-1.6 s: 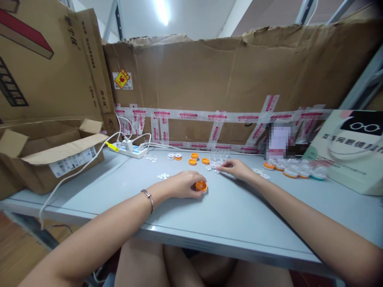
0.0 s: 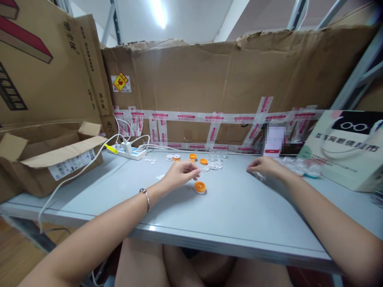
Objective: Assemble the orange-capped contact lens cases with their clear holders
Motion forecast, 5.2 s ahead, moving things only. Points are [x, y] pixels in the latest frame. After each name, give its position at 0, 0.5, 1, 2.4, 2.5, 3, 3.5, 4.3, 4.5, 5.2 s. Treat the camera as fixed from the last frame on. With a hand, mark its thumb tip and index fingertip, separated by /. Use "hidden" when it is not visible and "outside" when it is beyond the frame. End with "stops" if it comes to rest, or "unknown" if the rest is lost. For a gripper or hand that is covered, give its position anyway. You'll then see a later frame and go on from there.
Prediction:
white lens holder stem: [197, 173] [198, 173] [196, 177] [194, 174] [194, 173] [196, 170] [199, 172] [199, 165] stops
white lens basket: hidden [240, 176] [232, 179] [203, 173] [203, 172] [201, 171] [202, 171] [203, 165] stops
white lens basket: hidden hidden hidden hidden hidden hidden hidden hidden [226, 165] [223, 173]
left hand: [201, 172]/[199, 175] [202, 172]/[200, 175] [202, 173]/[200, 175] [201, 177]/[203, 174] [202, 176]/[202, 173] [200, 174]/[201, 174] [201, 175]/[204, 172] [200, 167]/[201, 165] stops
right hand: [248, 170]/[249, 171] [243, 177]/[244, 177] [233, 184]/[231, 180] [204, 174]/[201, 169] [204, 173]/[202, 169] [203, 173]/[202, 171] [204, 171]/[205, 172] [226, 151]/[225, 155] [225, 164]/[226, 164] [225, 171]/[226, 174]

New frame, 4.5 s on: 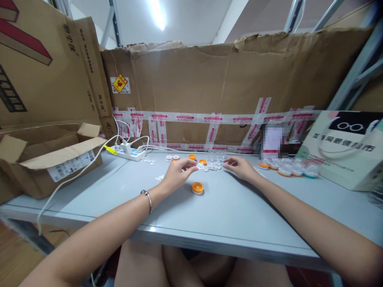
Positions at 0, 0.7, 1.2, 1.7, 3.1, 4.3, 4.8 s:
white lens holder stem: [197, 166] [197, 166] [198, 168] [199, 173] [203, 173] [198, 182] [198, 184]
white lens basket: [200, 166] [200, 166] [201, 168] [201, 174] [202, 174] hidden hidden
white lens basket: [225, 165] [222, 174] [218, 173] [210, 175] [206, 174] hidden hidden
left hand: [198, 168]/[199, 165] [198, 168]/[199, 166] [198, 170]/[199, 168] [199, 177]/[200, 174] [204, 176]/[202, 172] [201, 195]/[198, 189] [201, 197]/[198, 188]
right hand: [224, 165]/[225, 164] [224, 172]/[225, 175] [215, 168]/[219, 172] [209, 173]/[209, 171] [205, 177]/[209, 173] [201, 183]/[198, 185] [201, 185]/[198, 189]

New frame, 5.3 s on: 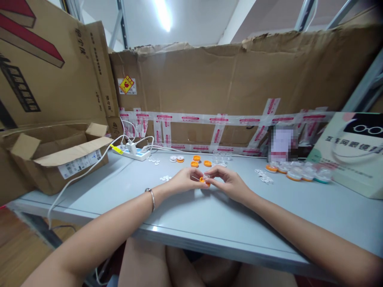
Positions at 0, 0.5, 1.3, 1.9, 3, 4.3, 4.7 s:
orange lens case cap: [203, 181] [202, 171] [206, 172] [207, 171] [209, 172] [206, 169] [207, 170]
white lens holder stem: [204, 177] [203, 166] [207, 166] [207, 166] [208, 166] [206, 163] [206, 162]
clear lens case cup: hidden [234, 158] [210, 154] [208, 163] [208, 163] [207, 162] [206, 161]
left hand: [209, 187]/[206, 180] [207, 175]/[206, 172] [209, 175]/[209, 170] [211, 175]/[213, 170] [211, 173]/[213, 172] [212, 171]/[210, 169] [209, 169]/[210, 168]
right hand: [206, 181]/[204, 177] [231, 157]/[231, 150] [212, 157]/[210, 149] [210, 167]/[206, 160] [212, 161]/[210, 160] [209, 162]/[210, 160] [216, 156]/[212, 159]

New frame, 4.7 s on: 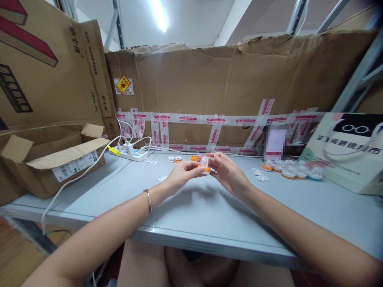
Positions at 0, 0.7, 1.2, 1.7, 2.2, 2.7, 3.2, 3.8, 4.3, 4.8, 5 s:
orange lens case cap: [205, 170] [206, 171] [209, 175] [207, 171] [208, 173] [210, 174] [211, 174] [209, 174] [199, 161] [203, 164] [203, 166]
white lens holder stem: [205, 163] [206, 164] [209, 167] [208, 163] [208, 165] [209, 166] [210, 166] [209, 167] [200, 154] [204, 157] [203, 159]
clear lens case cup: [205, 161] [206, 163] [209, 165] [208, 162] [208, 164] [209, 164] [210, 164] [210, 165] [200, 152] [204, 156] [203, 157]
left hand: [207, 169]/[209, 169] [211, 175]/[212, 171] [211, 176]/[215, 176] [209, 171]/[212, 172] [210, 172]/[213, 172] [208, 175]/[214, 174] [209, 175]/[215, 174] [212, 175]/[214, 172] [203, 164]/[202, 161] [205, 167]/[202, 160] [196, 154]/[201, 152]
right hand: [214, 156]/[210, 159] [208, 165]/[208, 159] [214, 165]/[209, 160] [215, 155]/[209, 157] [209, 164]/[207, 158] [215, 163]/[206, 157] [217, 161]/[210, 158] [212, 165]/[209, 161] [212, 158]/[208, 154] [209, 160]/[203, 161] [208, 160]/[202, 164]

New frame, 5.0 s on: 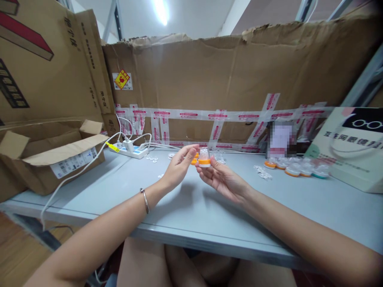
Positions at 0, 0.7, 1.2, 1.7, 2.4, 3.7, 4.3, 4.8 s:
left hand: [196, 150]/[202, 149] [203, 158]/[202, 148] [203, 157]/[199, 148] [201, 154]/[200, 148] [201, 155]/[201, 148] [205, 160]/[204, 152] [204, 160]/[203, 157] [202, 158]/[202, 155]
right hand: [209, 156]/[202, 160] [206, 160]/[199, 162] [207, 159]/[201, 163] [207, 159]/[201, 162] [207, 160]/[201, 163] [207, 161]/[203, 163] [208, 158]/[199, 165] [205, 169]/[204, 162]

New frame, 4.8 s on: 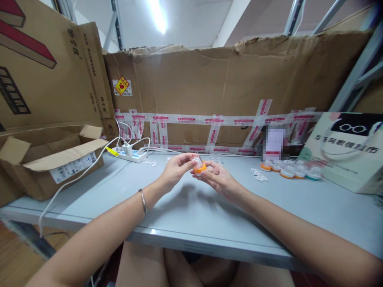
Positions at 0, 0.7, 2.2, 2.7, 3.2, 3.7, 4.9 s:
orange lens case cap: [200, 169] [199, 168] [200, 162] [203, 163] [204, 165] [197, 158] [196, 165]
white lens holder stem: [198, 163] [197, 162] [196, 157] [198, 158] [199, 159] [193, 152] [187, 168]
clear lens case cup: [197, 161] [196, 160] [195, 155] [197, 157] [199, 158] [193, 150] [186, 168]
left hand: [199, 162]/[199, 159] [196, 160]/[199, 160] [198, 156]/[196, 152] [206, 168]/[205, 168] [208, 167]/[207, 169] [201, 161]/[200, 156] [199, 173]/[194, 166]
right hand: [202, 172]/[201, 166] [203, 169]/[196, 167] [204, 157]/[198, 165] [209, 158]/[196, 160] [208, 158]/[199, 165] [204, 152]/[194, 156] [198, 161]/[193, 173]

